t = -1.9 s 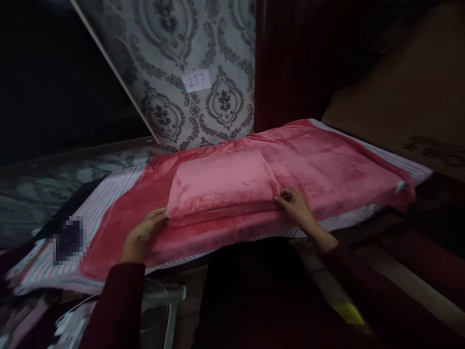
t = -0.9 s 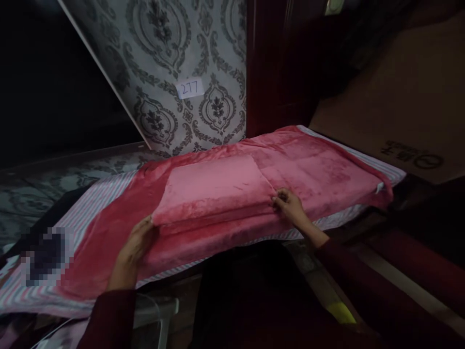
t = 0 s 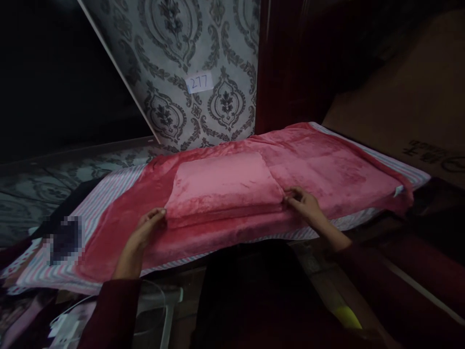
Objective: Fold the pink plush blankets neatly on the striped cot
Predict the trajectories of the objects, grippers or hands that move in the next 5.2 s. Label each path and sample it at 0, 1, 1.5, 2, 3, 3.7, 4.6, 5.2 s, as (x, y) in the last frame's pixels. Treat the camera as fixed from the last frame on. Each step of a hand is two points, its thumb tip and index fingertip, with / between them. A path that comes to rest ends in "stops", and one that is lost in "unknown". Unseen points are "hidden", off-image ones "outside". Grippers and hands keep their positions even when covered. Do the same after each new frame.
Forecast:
left hand: (170, 209)/(166, 212) (210, 195)/(202, 182) (201, 191)/(199, 181) (182, 192)/(181, 190) (228, 185)/(234, 175) (237, 171)/(245, 167) (246, 153)/(247, 150) (214, 173)/(220, 168)
right hand: (282, 195)/(283, 193) (243, 192)/(242, 179) (253, 184)/(256, 173) (262, 179)/(265, 163) (219, 212)/(209, 202) (226, 205)/(216, 195) (238, 206)/(227, 194) (200, 217)/(188, 211)

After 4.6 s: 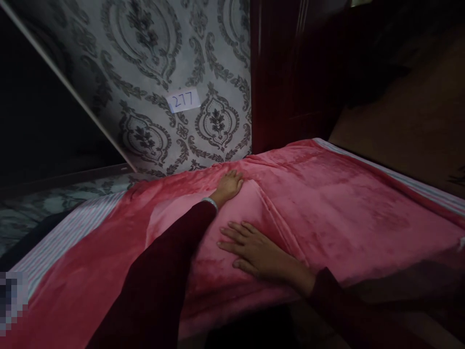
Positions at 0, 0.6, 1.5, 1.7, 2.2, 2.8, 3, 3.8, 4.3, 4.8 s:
folded pink plush blanket: (229, 233) (229, 233) (229, 233) (229, 233) (229, 233) (229, 233) (212, 246) (215, 260) (201, 277) (201, 277)
left hand: (244, 179)/(245, 174) (199, 213)/(209, 202) (172, 195)/(176, 193) (175, 227)/(178, 211) (169, 272)/(179, 251) (157, 305)/(162, 278) (160, 305)/(157, 276) (142, 313)/(152, 279) (221, 280)/(217, 249) (218, 276)/(215, 248)
right hand: (231, 266)/(217, 245) (169, 298)/(155, 282) (168, 297)/(159, 274) (218, 244)/(214, 220) (259, 246)/(252, 227) (285, 266)/(279, 235) (290, 264)/(285, 230) (297, 249)/(292, 225) (221, 264)/(213, 242) (262, 238)/(265, 217)

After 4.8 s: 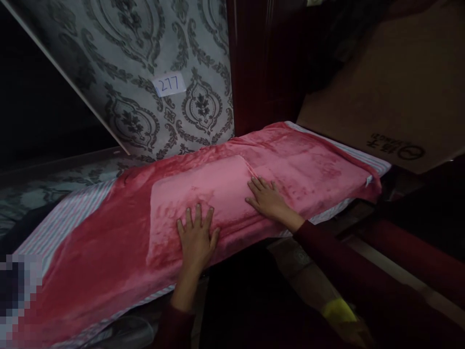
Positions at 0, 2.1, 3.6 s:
folded pink plush blanket: (205, 204) (214, 209) (211, 209)
left hand: (215, 227)/(211, 209) (155, 241)/(156, 243) (141, 248)/(139, 245)
right hand: (246, 196)/(247, 182) (269, 201)/(270, 198) (272, 194)/(276, 198)

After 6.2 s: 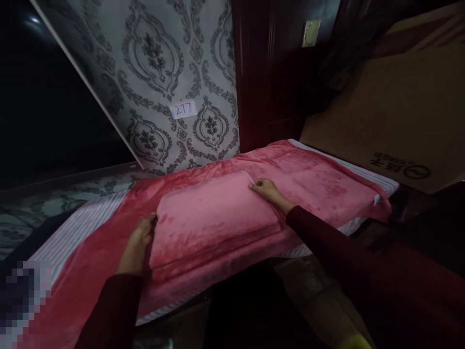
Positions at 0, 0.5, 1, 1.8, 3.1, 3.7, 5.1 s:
right hand: (250, 187)/(257, 189) (247, 181)/(255, 183) (261, 208)/(271, 211) (274, 212)/(282, 217) (287, 221)/(288, 221) (282, 221)/(282, 216) (274, 213)/(273, 215)

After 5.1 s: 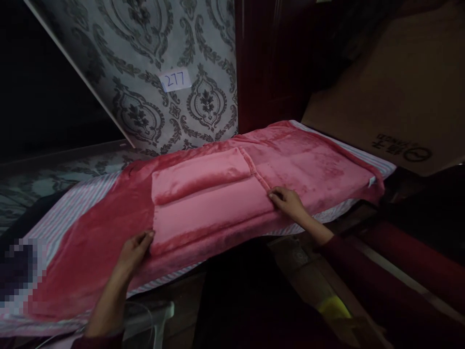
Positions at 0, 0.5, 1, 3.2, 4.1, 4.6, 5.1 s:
right hand: (268, 194)/(267, 196) (264, 201)/(269, 205) (257, 187)/(257, 187) (270, 196)/(278, 197) (272, 197)/(281, 204) (255, 183)/(260, 188) (259, 178)/(262, 180)

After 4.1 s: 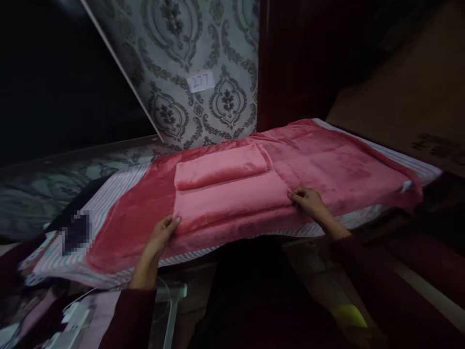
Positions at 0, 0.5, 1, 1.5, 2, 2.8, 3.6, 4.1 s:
left hand: (182, 217)/(176, 222) (173, 208)/(175, 201) (184, 189)/(181, 199) (190, 219)/(186, 215) (176, 204)/(177, 203) (213, 162)/(210, 155) (210, 214)/(216, 200) (180, 215)/(190, 200)
right hand: (286, 192)/(294, 199) (270, 178)/(274, 184) (274, 174)/(277, 176) (282, 196)/(291, 202) (280, 185)/(278, 178) (261, 197)/(258, 185) (291, 192)/(285, 183) (274, 195)/(257, 185)

